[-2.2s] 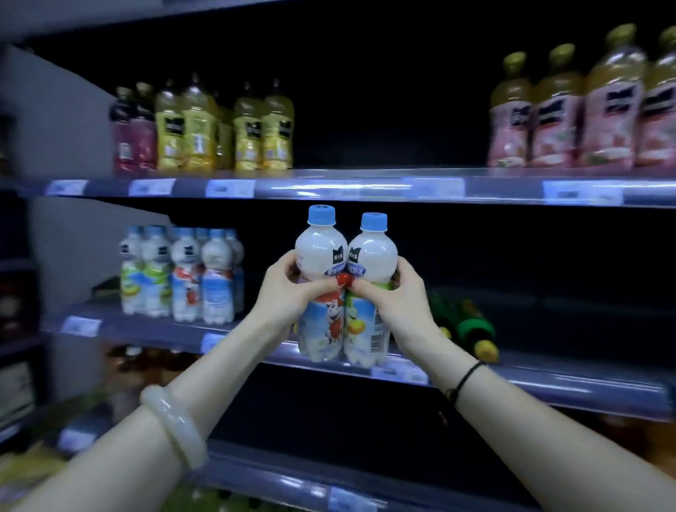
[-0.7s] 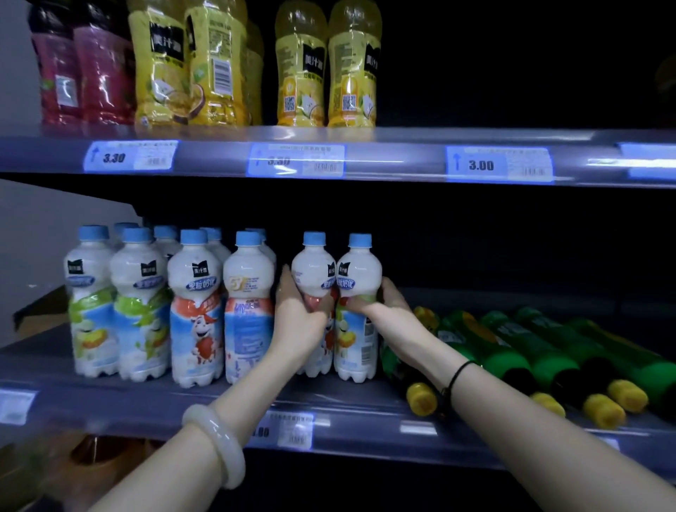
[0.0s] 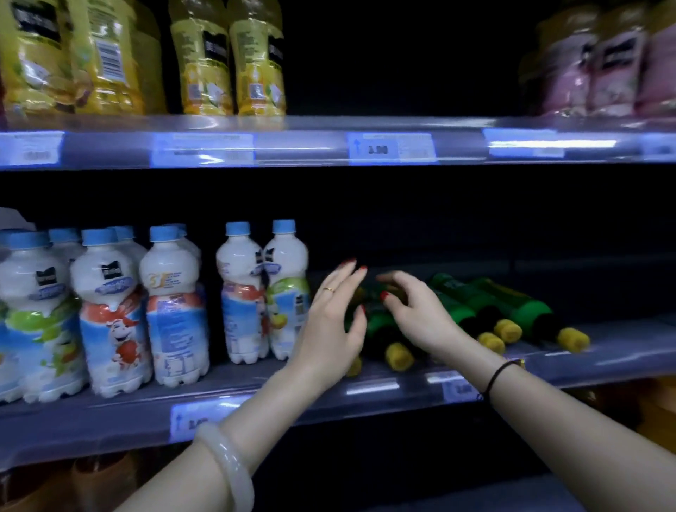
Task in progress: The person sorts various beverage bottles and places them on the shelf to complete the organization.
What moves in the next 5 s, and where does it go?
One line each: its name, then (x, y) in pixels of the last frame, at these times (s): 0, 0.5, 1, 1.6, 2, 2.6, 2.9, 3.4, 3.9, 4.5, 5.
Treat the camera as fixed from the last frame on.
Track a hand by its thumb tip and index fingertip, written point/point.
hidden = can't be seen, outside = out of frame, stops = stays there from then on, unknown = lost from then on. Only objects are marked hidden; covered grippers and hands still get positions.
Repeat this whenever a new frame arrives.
green Sprite bottle with yellow cap: (470, 299) (470, 299) (480, 302) (537, 258) (553, 266) (581, 263) (648, 256) (670, 251) stops
green Sprite bottle with yellow cap: (520, 309) (520, 309) (518, 310) (571, 258) (595, 262) (627, 260) outside outside outside outside outside
left hand: (361, 304)/(365, 263) (494, 305)/(500, 276) (481, 321)/(503, 290) (554, 221)/(549, 220) (584, 250)/(552, 230) (606, 270)/(578, 256) outside/(642, 251) outside/(658, 248) outside/(657, 249) outside/(642, 250) (658, 275)/(627, 256)
right hand: (385, 296)/(375, 277) (536, 299)/(505, 286) (548, 317)/(501, 290) (577, 261)/(566, 247) (594, 262)/(585, 249) (627, 268)/(618, 248) outside outside outside outside outside

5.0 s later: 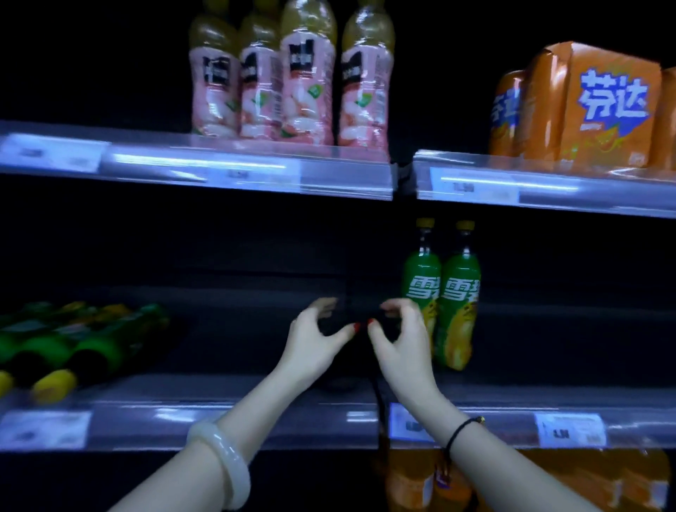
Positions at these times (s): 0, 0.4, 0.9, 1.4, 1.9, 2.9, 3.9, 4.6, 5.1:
green Sprite bottle with yellow cap: (55, 343) (55, 343) (61, 334) (49, 333) (131, 303) (191, 304) (428, 307) stops
green Sprite bottle with yellow cap: (111, 343) (116, 341) (122, 339) (141, 324) (206, 298) (252, 303) (473, 311) (466, 308) (473, 304)
left hand: (355, 325)/(340, 300) (140, 324)/(154, 301) (38, 379)/(60, 318) (44, 343)/(60, 279) (138, 220)/(126, 219) (199, 336)/(197, 308) (445, 335)/(422, 304) (445, 329)/(415, 299) (430, 347)/(394, 298)
right hand: (372, 322)/(380, 307) (167, 358)/(163, 323) (123, 366)/(82, 320) (102, 344)/(126, 296) (178, 258)/(197, 255) (220, 309)/(246, 288) (458, 314)/(471, 300) (459, 314)/(475, 295) (447, 335)/(499, 301)

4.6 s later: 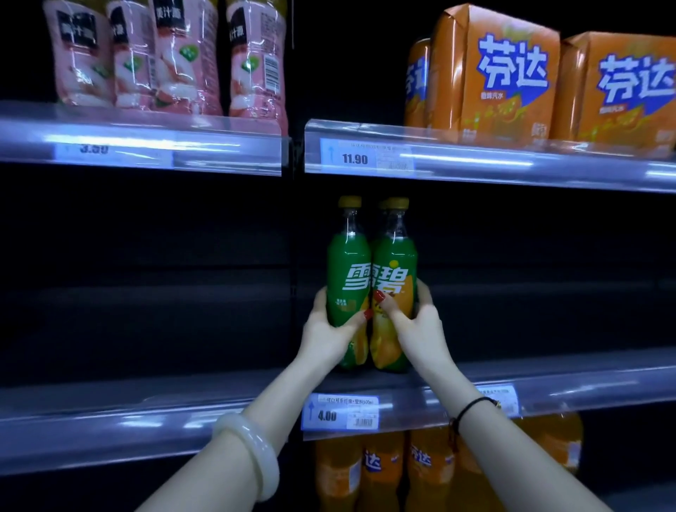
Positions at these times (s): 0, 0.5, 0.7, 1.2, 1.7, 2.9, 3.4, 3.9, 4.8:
green Sprite bottle with yellow cap: outside outside outside outside outside outside outside (95, 301) (291, 278)
green Sprite bottle with yellow cap: outside outside outside outside outside (34, 302) (44, 300) (178, 299) (316, 293)
left hand: (367, 312)/(340, 283) (350, 331)/(318, 284) (284, 331)/(270, 292) outside outside outside outside (102, 311)/(111, 297) (297, 292)/(294, 279)
right hand: (380, 296)/(400, 276) (363, 318)/(415, 280) (289, 329)/(309, 288) outside outside outside/(5, 258) outside/(23, 294) (121, 319)/(163, 291) (283, 304)/(339, 279)

